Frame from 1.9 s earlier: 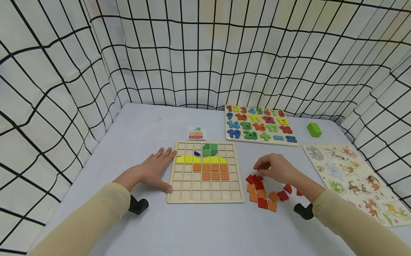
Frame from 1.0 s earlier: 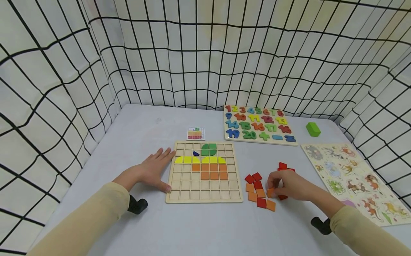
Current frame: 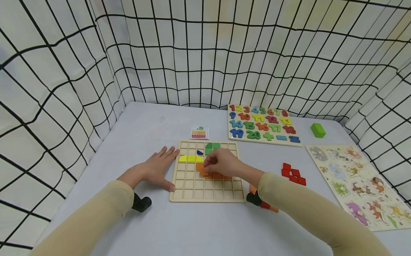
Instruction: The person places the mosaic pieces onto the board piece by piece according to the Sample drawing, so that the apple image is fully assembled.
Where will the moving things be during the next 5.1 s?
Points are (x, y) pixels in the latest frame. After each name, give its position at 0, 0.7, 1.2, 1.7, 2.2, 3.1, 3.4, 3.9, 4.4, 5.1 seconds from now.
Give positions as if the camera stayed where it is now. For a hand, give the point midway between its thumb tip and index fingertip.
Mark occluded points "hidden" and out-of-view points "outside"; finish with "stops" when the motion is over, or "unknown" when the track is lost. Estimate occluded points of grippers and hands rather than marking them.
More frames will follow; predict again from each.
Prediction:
orange square tile: (274, 209) (274, 209) (274, 209) (274, 209) (274, 209) (263, 190) (228, 176) (195, 166) (191, 166) (191, 166)
right hand: (197, 169) (191, 174) (190, 176) (210, 170) (257, 191) (249, 188) (220, 174) (188, 162) (183, 164) (206, 164)

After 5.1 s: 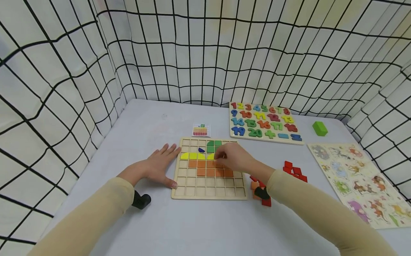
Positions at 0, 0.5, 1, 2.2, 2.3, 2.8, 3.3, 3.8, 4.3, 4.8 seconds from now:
orange square tile: (254, 185) (254, 185) (255, 186) (192, 170) stops
orange square tile: (255, 196) (255, 196) (255, 196) (255, 196) (255, 196) (255, 196) (255, 196) (255, 196) (258, 195) (242, 181)
right hand: (207, 162) (244, 184) (244, 186) (183, 167) (183, 168) (184, 173) (191, 169) (242, 177) (247, 197) (233, 181)

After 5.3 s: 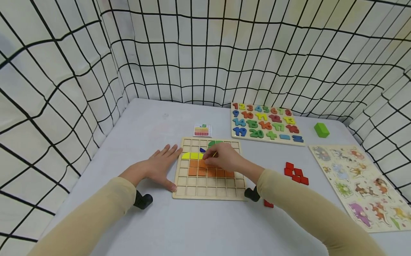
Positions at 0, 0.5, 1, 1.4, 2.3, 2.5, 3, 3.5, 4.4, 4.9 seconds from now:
orange square tile: (203, 163) (185, 162) stops
orange square tile: (266, 193) (266, 193) (266, 193) (266, 193) (266, 193) (267, 192) (266, 190) (241, 173) (183, 170) (183, 172)
right hand: (197, 161) (177, 159) (176, 161) (179, 160) (252, 187) (254, 192) (257, 193) (233, 172) (175, 167) (175, 170)

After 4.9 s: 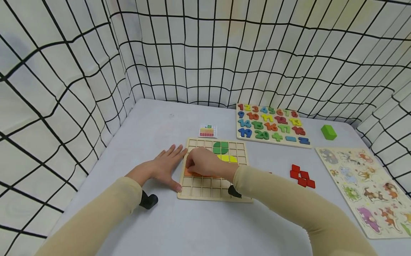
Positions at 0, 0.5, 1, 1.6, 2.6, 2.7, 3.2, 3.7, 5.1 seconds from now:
red square tile: (261, 179) (261, 179) (261, 179) (261, 178) (239, 180) (237, 181) (217, 179) (189, 179) (188, 180)
right hand: (180, 170) (183, 167) (230, 161) (250, 178) (231, 178) (229, 178) (209, 176) (180, 176) (229, 169)

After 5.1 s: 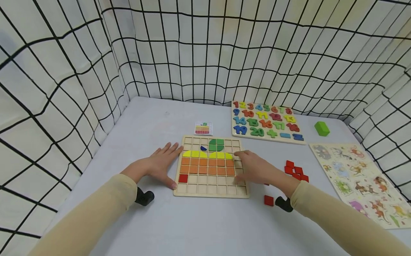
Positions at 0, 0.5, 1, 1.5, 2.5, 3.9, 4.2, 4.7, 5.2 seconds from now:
red square tile: (264, 171) (264, 171) (264, 171) (265, 174) (194, 177) stops
red square tile: (266, 182) (266, 182) (266, 182) (266, 182) (266, 182) (266, 182) (266, 182) (241, 172) (206, 177)
right hand: (225, 166) (234, 165) (248, 171) (255, 174) (186, 174) (247, 178) (256, 184) (233, 172) (198, 174)

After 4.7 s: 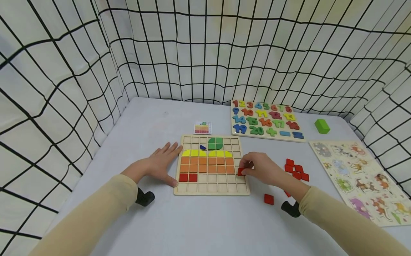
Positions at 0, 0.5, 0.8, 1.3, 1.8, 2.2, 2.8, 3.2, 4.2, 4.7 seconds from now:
red square tile: (241, 171) (205, 176) stops
red square tile: (288, 193) (288, 193) (288, 193) (288, 193) (288, 193) (288, 193) (288, 190) (255, 172) (212, 178) (212, 178)
right hand: (233, 171) (198, 174) (194, 175) (194, 176) (224, 170) (263, 179) (275, 190) (247, 173) (204, 174) (205, 176)

